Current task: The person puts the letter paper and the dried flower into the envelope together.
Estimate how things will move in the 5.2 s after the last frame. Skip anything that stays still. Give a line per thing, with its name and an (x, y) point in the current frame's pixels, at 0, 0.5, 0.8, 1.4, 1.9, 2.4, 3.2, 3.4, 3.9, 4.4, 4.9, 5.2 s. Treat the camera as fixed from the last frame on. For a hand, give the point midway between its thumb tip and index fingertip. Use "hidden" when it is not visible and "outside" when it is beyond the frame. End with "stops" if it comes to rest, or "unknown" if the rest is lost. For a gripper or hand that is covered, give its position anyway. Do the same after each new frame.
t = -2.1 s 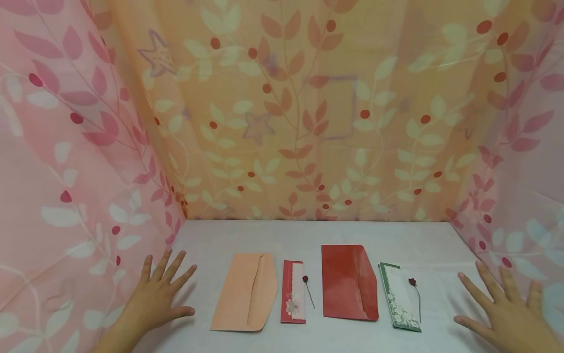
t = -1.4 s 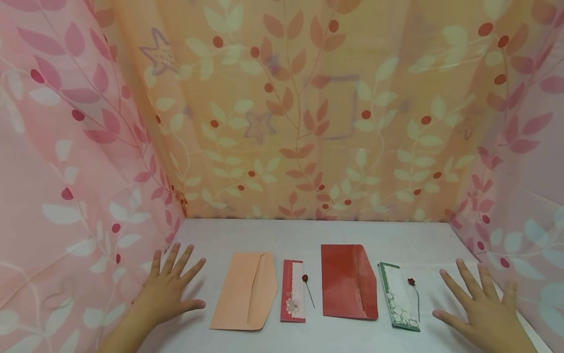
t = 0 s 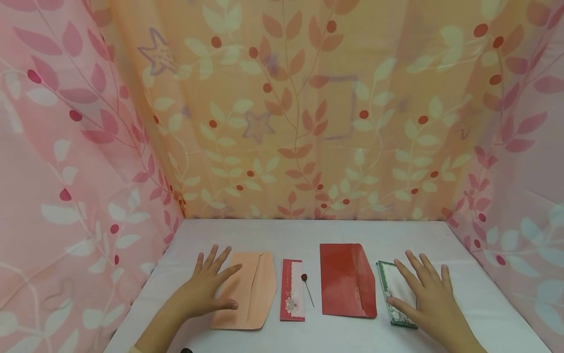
left hand: (237, 287) (244, 285) (249, 284) (256, 286) (258, 286) (256, 290) (252, 292) (253, 294) (257, 300) (247, 302) stops
right hand: (392, 283) (372, 284) (357, 282) (322, 287) (295, 289) (272, 291) (260, 296) (260, 298) (260, 302) (261, 301) (261, 302) (271, 296)

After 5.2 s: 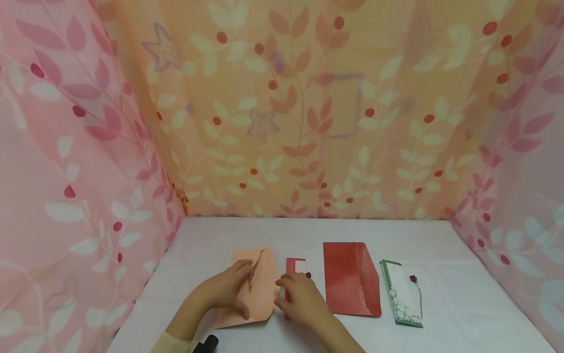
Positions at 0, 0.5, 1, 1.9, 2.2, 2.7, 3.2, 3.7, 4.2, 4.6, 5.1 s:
red and pink folded letter paper: (296, 272) (296, 272) (303, 284) (306, 296) (304, 297) (303, 295) (305, 304) (302, 295) (288, 292) (284, 292) (275, 289)
right hand: (275, 295) (293, 288) (297, 296) (300, 302) (299, 300) (300, 295) (300, 294) (298, 287) (285, 290) (283, 289) (276, 289)

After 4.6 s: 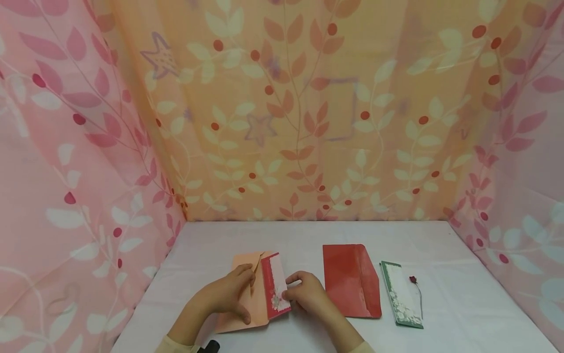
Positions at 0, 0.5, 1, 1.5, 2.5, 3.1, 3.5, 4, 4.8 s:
red and pink folded letter paper: (276, 285) (269, 283) (263, 286) (261, 286) (261, 287) (256, 287) (253, 288) (252, 284) hidden
right hand: (282, 292) (276, 293) (268, 297) (265, 295) (265, 286) (257, 284) (254, 282) (248, 283) (256, 284)

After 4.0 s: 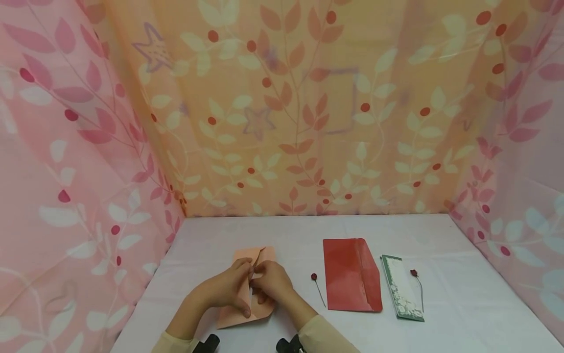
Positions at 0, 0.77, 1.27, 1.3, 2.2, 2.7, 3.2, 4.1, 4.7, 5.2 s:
dried red flower with straight stem: (318, 287) (318, 287) (318, 287) (318, 287) (318, 287) (318, 287) (318, 287) (318, 289) (319, 287) (315, 275)
right hand: (249, 280) (256, 280) (266, 285) (266, 286) (295, 276) (309, 270) (311, 274) (313, 283) (318, 292) (312, 278)

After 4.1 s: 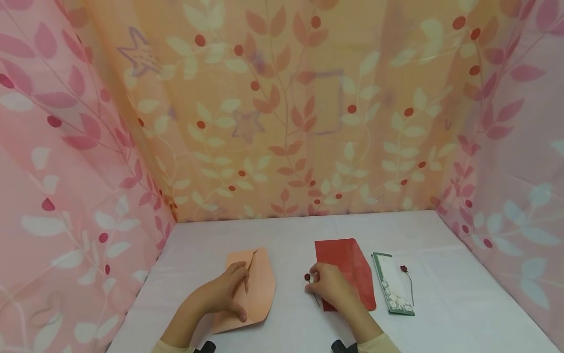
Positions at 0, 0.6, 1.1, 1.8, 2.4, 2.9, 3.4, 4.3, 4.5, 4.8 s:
dried red flower with straight stem: (311, 287) (311, 285) (308, 274) (294, 271) (271, 271) (259, 273) (253, 274) hidden hidden hidden
right hand: (307, 283) (312, 291) (306, 278) (292, 274) (268, 275) (255, 277) (251, 278) (241, 281) stops

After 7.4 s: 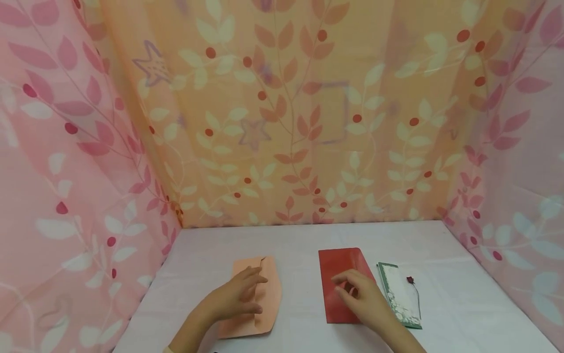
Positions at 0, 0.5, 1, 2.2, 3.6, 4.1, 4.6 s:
left hand: (262, 298) (291, 306) (322, 306) (360, 296) (358, 298) (353, 291) (354, 293)
right hand: (333, 288) (349, 289) (358, 287) (368, 294) (364, 303) stops

